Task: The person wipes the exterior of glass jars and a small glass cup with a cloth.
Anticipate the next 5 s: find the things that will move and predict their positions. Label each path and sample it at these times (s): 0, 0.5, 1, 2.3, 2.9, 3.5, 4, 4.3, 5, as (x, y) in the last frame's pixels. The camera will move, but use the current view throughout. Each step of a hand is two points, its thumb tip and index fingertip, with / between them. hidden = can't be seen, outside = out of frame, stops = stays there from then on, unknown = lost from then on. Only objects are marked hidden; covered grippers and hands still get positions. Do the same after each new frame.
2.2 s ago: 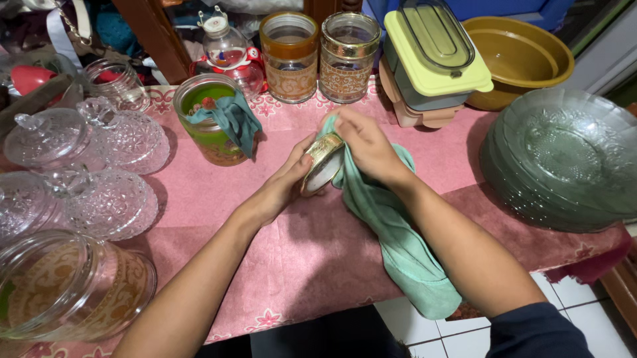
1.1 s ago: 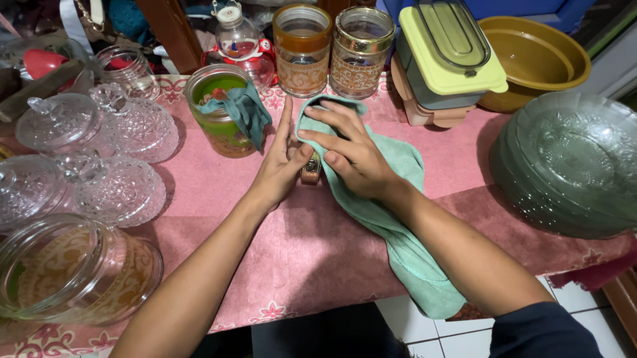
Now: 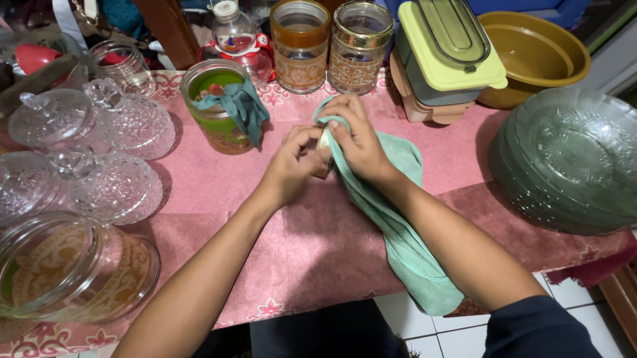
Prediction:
gold-rimmed clear jar lid: (324, 147) (329, 142) (325, 148) (317, 161) (328, 147) (318, 148) (297, 120) (302, 124) (284, 119)
large mint green cloth: (398, 221) (396, 219) (395, 216) (395, 221) (393, 215) (393, 217) (389, 197) (385, 220) (384, 219)
left hand: (328, 152)/(329, 142) (321, 156)/(331, 147) (321, 157)/(329, 147) (322, 172)/(326, 157) (315, 168)/(319, 161) (307, 154)/(317, 156) (285, 121)/(301, 112) (292, 125)/(308, 115) (270, 121)/(288, 106)
right hand: (331, 124)/(321, 117) (340, 111)/(321, 107) (330, 113)/(319, 107) (315, 150)/(315, 134) (346, 104)/(336, 119) (339, 105)/(330, 124) (311, 138)/(319, 98) (317, 126)/(321, 81) (309, 152)/(296, 117)

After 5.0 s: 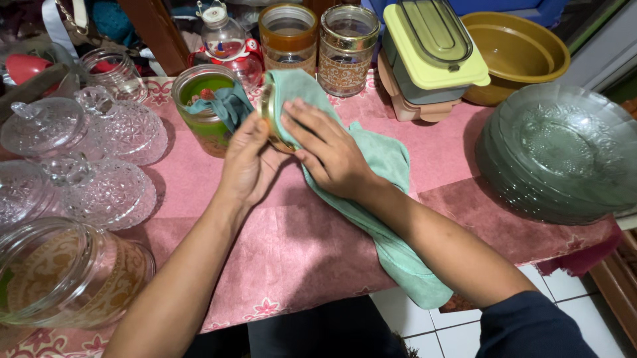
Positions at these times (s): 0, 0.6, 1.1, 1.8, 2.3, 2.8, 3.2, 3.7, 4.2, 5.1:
gold-rimmed clear jar lid: (273, 119) (311, 144) (304, 125) (316, 160) (315, 192) (210, 205) (193, 205) stops
large mint green cloth: (374, 217) (374, 212) (381, 220) (394, 230) (419, 239) (418, 239) (401, 164) stops
small dark teal rag: (229, 105) (229, 105) (229, 105) (229, 105) (229, 105) (229, 105) (229, 105) (258, 106) (372, 131) (277, 132)
green and gold glass jar: (208, 111) (208, 111) (208, 111) (208, 111) (208, 111) (208, 111) (208, 111) (208, 111) (218, 105) (285, 149)
left hand: (260, 122)/(277, 107) (278, 135)/(307, 123) (267, 130)/(292, 108) (324, 177)/(298, 113) (318, 218)/(302, 145) (240, 221)/(210, 183) (236, 219)/(203, 184) (225, 171)/(204, 142) (245, 91)/(244, 97) (265, 111)/(277, 109)
right hand: (298, 152)/(285, 117) (337, 103)/(313, 96) (339, 111)/(325, 93) (333, 117)/(323, 125) (327, 137)/(336, 114) (350, 135)/(360, 128) (326, 156)/(336, 142) (270, 97)/(273, 103) (365, 77)/(358, 88) (280, 143)/(270, 103)

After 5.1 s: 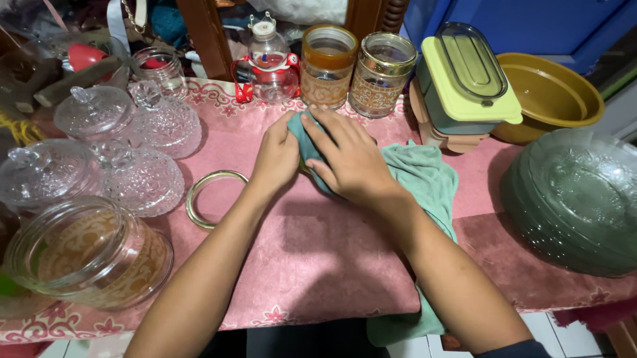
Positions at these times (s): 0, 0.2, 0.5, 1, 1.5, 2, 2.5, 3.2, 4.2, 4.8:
small dark teal rag: (307, 147) (320, 134) (335, 138) (341, 126) (333, 113) (349, 131) (327, 130) (317, 114) (349, 138) (305, 140)
green and gold glass jar: (311, 164) (317, 159) (330, 157) (332, 153) (323, 158) (342, 168) (322, 170) (319, 154) (328, 157) (297, 172)
left hand: (297, 126)/(308, 125) (301, 114)/(309, 137) (315, 119)/(319, 141) (314, 118)/(319, 139) (306, 131)/(313, 139) (325, 136)/(317, 159) (303, 128)/(308, 137) (299, 108)/(299, 134) (297, 115)/(292, 144) (290, 106)/(285, 143)
right hand: (309, 158)/(306, 120) (320, 137)/(321, 100) (340, 125)/(337, 106) (346, 123)/(343, 114) (337, 150)/(324, 126) (347, 126)/(336, 116) (336, 141)/(326, 119) (328, 132)/(326, 100) (351, 123)/(333, 125) (309, 159)/(316, 118)

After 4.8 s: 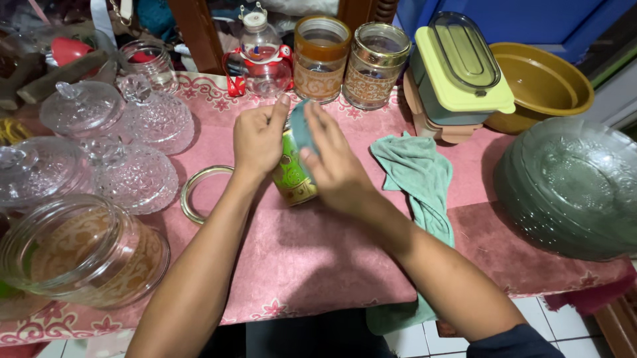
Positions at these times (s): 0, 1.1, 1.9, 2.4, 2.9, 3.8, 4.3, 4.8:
large mint green cloth: (423, 189) (423, 189) (423, 189) (423, 189) (423, 189) (423, 189) (423, 189) (430, 228)
small dark teal rag: (301, 131) (335, 113) (363, 157) (340, 139) (303, 176) (360, 113) (365, 136) (367, 132)
green and gold glass jar: (294, 164) (319, 160) (316, 144) (277, 118) (273, 115) (288, 134) (294, 138) (287, 134)
left hand: (285, 96)/(281, 134) (315, 126)/(305, 135) (278, 97)/(274, 131) (222, 81)/(238, 114) (225, 78)/(233, 110) (309, 121)/(292, 135) (315, 137)/(301, 128) (318, 122)/(302, 123)
right hand: (306, 151)/(311, 108) (333, 125)/(342, 95) (343, 110)/(318, 116) (354, 113)/(333, 122) (317, 141)/(295, 128) (369, 110)/(366, 104) (371, 132)/(383, 120) (398, 120)/(399, 119)

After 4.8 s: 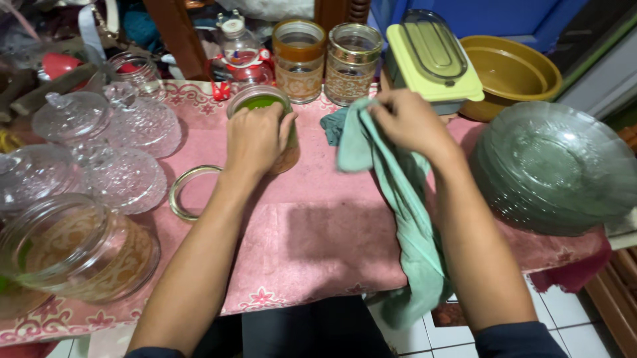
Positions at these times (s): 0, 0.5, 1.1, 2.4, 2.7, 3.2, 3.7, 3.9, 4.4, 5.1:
gold-rimmed clear jar lid: (200, 193) (200, 193) (218, 193) (286, 113) (288, 110) (281, 107) (260, 98) (265, 106) (265, 114) (258, 113)
large mint green cloth: (406, 209) (407, 180) (407, 180) (407, 180) (407, 180) (407, 180) (405, 198) (404, 201) (377, 213) (399, 179)
green and gold glass jar: (269, 129) (274, 132) (274, 132) (283, 141) (284, 141) (284, 137) (289, 125) stops
left hand: (295, 115)/(281, 118) (240, 111)/(225, 99) (241, 218)/(222, 165) (311, 106)/(292, 77) (317, 104)/(289, 81) (299, 133)/(289, 84) (283, 108)/(263, 78) (285, 115)/(263, 83) (280, 119)/(263, 83) (271, 112)/(253, 83)
right hand: (371, 109)/(373, 109) (339, 140)/(345, 104) (298, 162)/(313, 95) (289, 162)/(303, 103) (287, 161)/(306, 104) (319, 159)/(327, 119) (364, 119)/(365, 117) (369, 76)/(372, 79) (314, 104)/(311, 93) (460, 59)/(439, 54)

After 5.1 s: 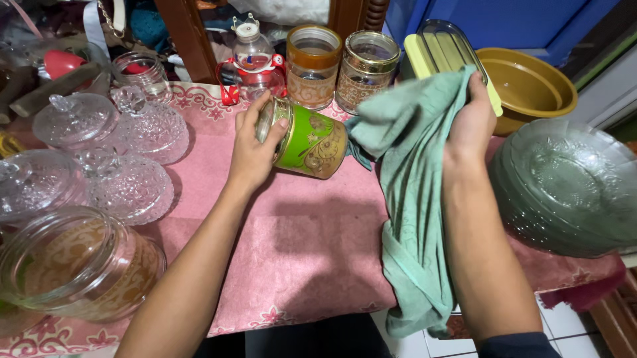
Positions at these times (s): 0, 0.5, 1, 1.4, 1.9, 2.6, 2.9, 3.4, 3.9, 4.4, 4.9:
gold-rimmed clear jar lid: (272, 123) (290, 131) (276, 124) (295, 134) (270, 140) (275, 136) (288, 138) (282, 139) (273, 144) (296, 140) (281, 137)
large mint green cloth: (413, 194) (394, 229) (394, 218) (395, 223) (411, 189) (398, 199) (390, 220) (387, 222) (393, 196) (385, 220) (389, 210)
green and gold glass jar: (304, 139) (308, 150) (296, 146) (314, 152) (290, 156) (296, 150) (304, 154) (303, 154) (292, 160) (316, 149) (300, 155)
left hand: (284, 123)/(267, 92) (298, 140)/(283, 96) (285, 126)/(270, 94) (305, 153)/(301, 99) (274, 123)/(275, 106) (272, 114)/(273, 95) (289, 133)/(286, 99) (283, 130)/(284, 89) (274, 121)/(279, 95) (301, 156)/(301, 104) (290, 130)/(278, 93)
right hand: (479, 75)/(458, 69) (320, 111)/(313, 104) (307, 139)/(307, 109) (338, 121)/(333, 123) (297, 159)/(293, 119) (315, 141)/(311, 121) (315, 132)/(310, 105) (319, 145)/(317, 118) (296, 164)/(280, 129) (344, 117)/(338, 127) (305, 144)/(304, 108)

